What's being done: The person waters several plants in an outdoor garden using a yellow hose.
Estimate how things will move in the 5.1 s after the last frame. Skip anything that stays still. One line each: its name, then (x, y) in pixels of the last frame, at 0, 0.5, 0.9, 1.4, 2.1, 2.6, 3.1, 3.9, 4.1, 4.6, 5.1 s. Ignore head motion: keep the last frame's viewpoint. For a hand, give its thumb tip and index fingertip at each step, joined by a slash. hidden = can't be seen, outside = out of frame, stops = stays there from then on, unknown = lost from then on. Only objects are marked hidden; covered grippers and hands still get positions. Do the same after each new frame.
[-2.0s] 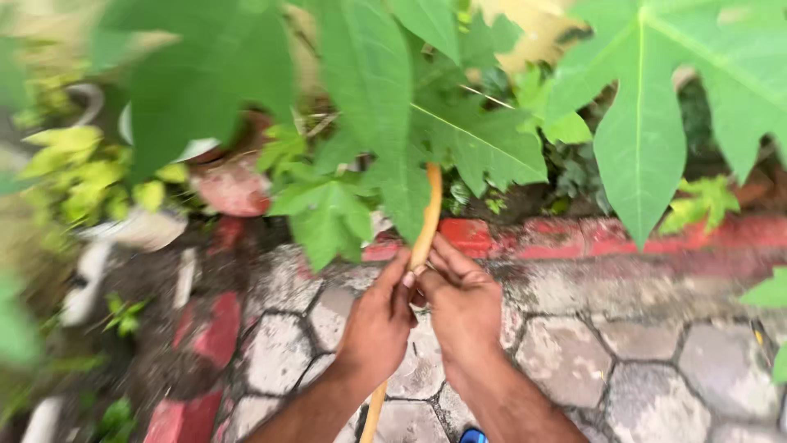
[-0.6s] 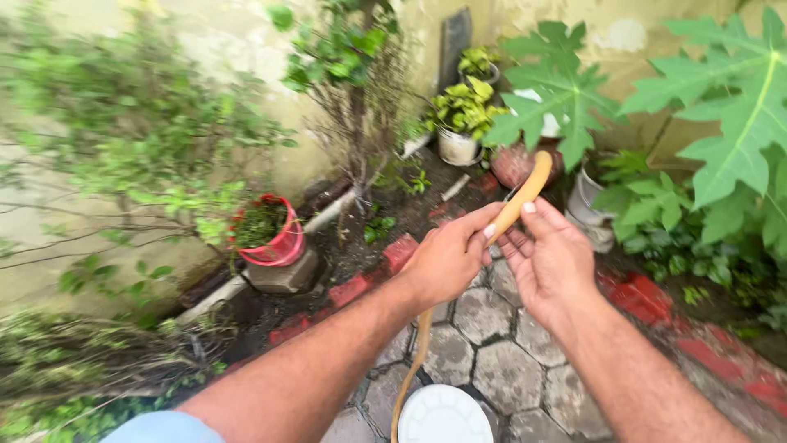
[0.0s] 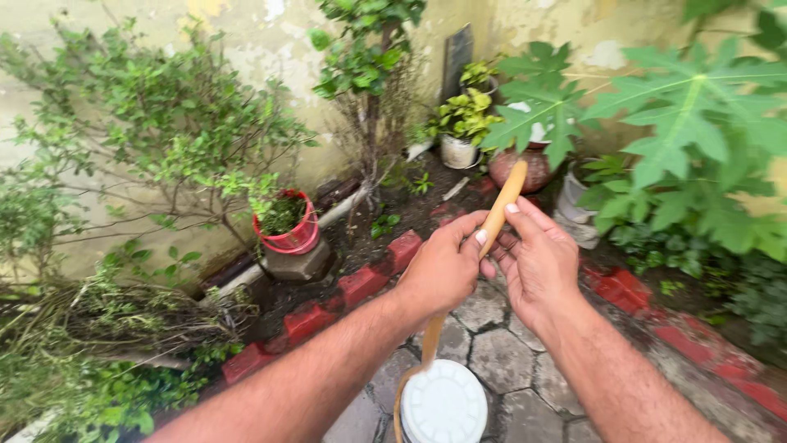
yellow garden hose: (489, 230) (510, 232) (635, 183) (660, 164) (680, 142) (727, 120) (744, 109) (737, 76) (712, 84) (666, 119) (648, 119)
left hand: (487, 234)/(504, 218) (520, 206)/(535, 201) (648, 179)/(653, 167) (659, 189)/(659, 164) (683, 168)/(672, 145) (739, 134)/(714, 121) (768, 112)/(740, 99) outside outside/(785, 129) outside/(769, 137) (774, 180)/(746, 166)
right hand: (513, 208)/(507, 193) (545, 178)/(526, 169) (660, 157)/(629, 163) (669, 178)/(655, 147) (688, 157)/(668, 137) (737, 130)/(713, 118) (747, 115)/(726, 102) (729, 119)/(702, 112) (718, 124)/(691, 121) (673, 135)/(660, 130) (655, 139)/(653, 120)

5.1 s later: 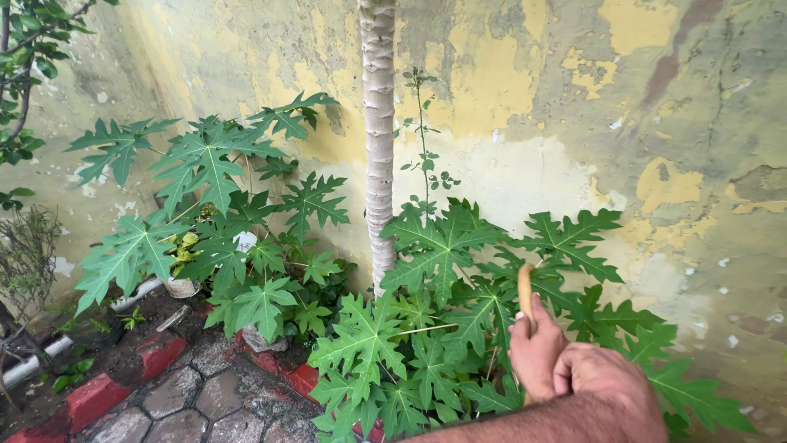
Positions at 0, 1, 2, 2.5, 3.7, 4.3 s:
yellow garden hose: (525, 299) (535, 309) (547, 312) (537, 317) (545, 387) (539, 411)
left hand: (608, 418)/(592, 389) (633, 432)/(601, 416) (532, 319)/(533, 319) (528, 332)/(543, 331) (567, 326)/(553, 315) (557, 328)/(553, 325)
right hand: (522, 322)/(535, 301) (531, 326)/(543, 305) (538, 319)/(549, 313) (538, 339)/(538, 329) (570, 326)/(560, 307) (565, 337)/(556, 316)

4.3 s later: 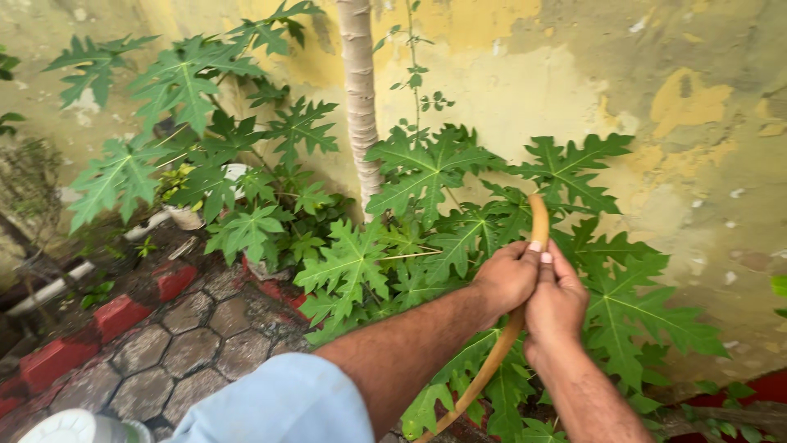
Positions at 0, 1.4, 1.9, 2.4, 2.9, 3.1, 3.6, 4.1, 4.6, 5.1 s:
yellow garden hose: (513, 327) (517, 260) (503, 263) (474, 271) (524, 255) (550, 253) (631, 301) (659, 351) (642, 339) (672, 354)
left hand: (538, 248)/(537, 248) (515, 281)/(514, 277) (499, 285)/(499, 280) (468, 290)/(472, 285) (512, 278)/(520, 271) (540, 273)/(544, 262) (624, 320)/(624, 318) (669, 380)/(655, 367) (659, 374)/(643, 357) (687, 392)/(657, 358)
right hand: (546, 258)/(541, 238) (519, 292)/(520, 267) (506, 293)/(506, 270) (481, 303)/(482, 282) (531, 289)/(534, 264) (556, 287)/(557, 263) (634, 337)/(635, 314) (662, 388)/(655, 363) (649, 376)/(643, 351) (677, 379)/(665, 353)

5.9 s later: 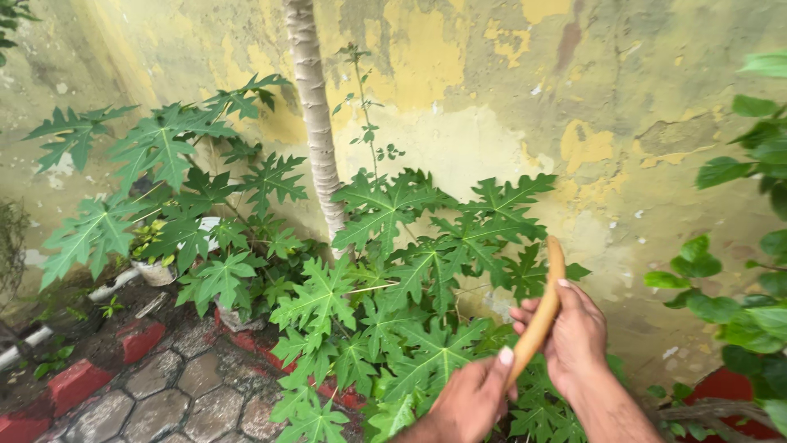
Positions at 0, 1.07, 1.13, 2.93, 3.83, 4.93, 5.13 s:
yellow garden hose: (536, 330) (457, 334) (460, 336) (471, 364) (428, 370) (421, 368) (404, 364)
left hand: (511, 356)/(507, 392) (407, 389)/(420, 382) (408, 389)/(424, 385) (392, 379)/(393, 385) (378, 362)/(350, 383) (371, 358)/(336, 383) (356, 355)/(324, 373)
right hand: (560, 285)/(546, 284) (478, 234)/(467, 262) (474, 237)/(466, 263) (475, 289)/(477, 314) (473, 291)/(474, 312) (460, 289)/(464, 312) (452, 291)/(456, 314)

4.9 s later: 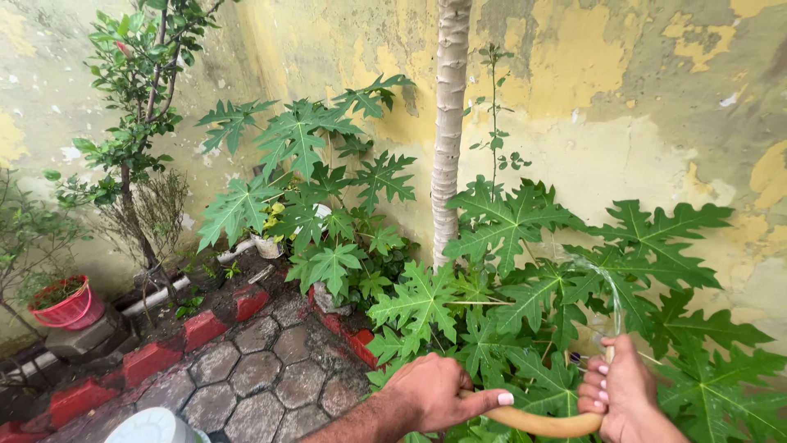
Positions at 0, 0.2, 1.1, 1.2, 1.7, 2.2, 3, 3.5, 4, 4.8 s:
yellow garden hose: (553, 426) (531, 414) (507, 390) (510, 392) (522, 387) (549, 336) (540, 342) (505, 405) stops
left hand: (507, 404)/(455, 416) (488, 396)/(442, 401) (415, 354)/(381, 359) (419, 357)/(396, 365) (430, 363)/(412, 368) (419, 367)/(421, 372) (418, 368)/(417, 376) (420, 365)/(397, 360) (419, 381)/(384, 379) (419, 384)/(382, 384)
right hand: (603, 337)/(608, 368) (590, 337)/(595, 367) (550, 327)/(547, 356) (550, 327)/(546, 356) (545, 315)/(539, 339) (554, 326)/(552, 355) (544, 332)/(545, 361) (541, 336)/(541, 364) (540, 341)/(541, 369) (528, 332)/(531, 361)

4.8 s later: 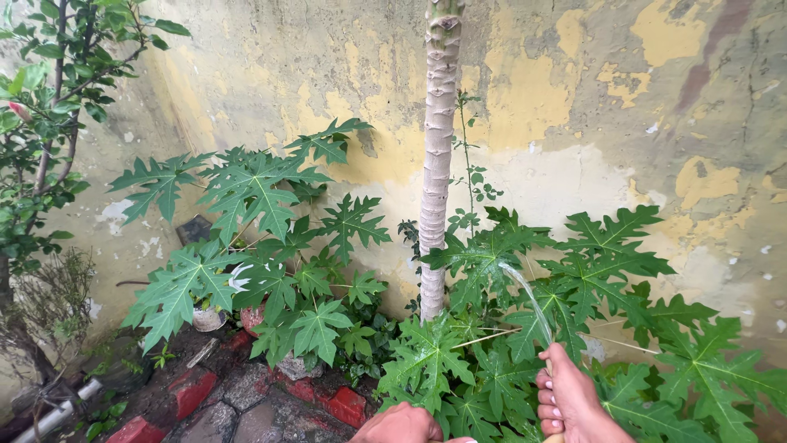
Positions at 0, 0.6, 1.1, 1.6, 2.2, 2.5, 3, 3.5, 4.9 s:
yellow garden hose: (552, 439) (561, 357) (559, 377) (561, 387) (571, 397) (605, 410) outside outside outside
left hand: outside (453, 422)/(437, 427) (450, 428)/(441, 430) (447, 436)/(439, 440) (456, 442)/outside outside outside outside outside
right hand: (542, 353)/(555, 382) (556, 344)/(564, 373) (558, 363)/(552, 373) (558, 373)/(558, 390) (569, 385)/(571, 408) (601, 394)/(607, 419) (639, 404)/(645, 439) (639, 388)/(649, 424) outside

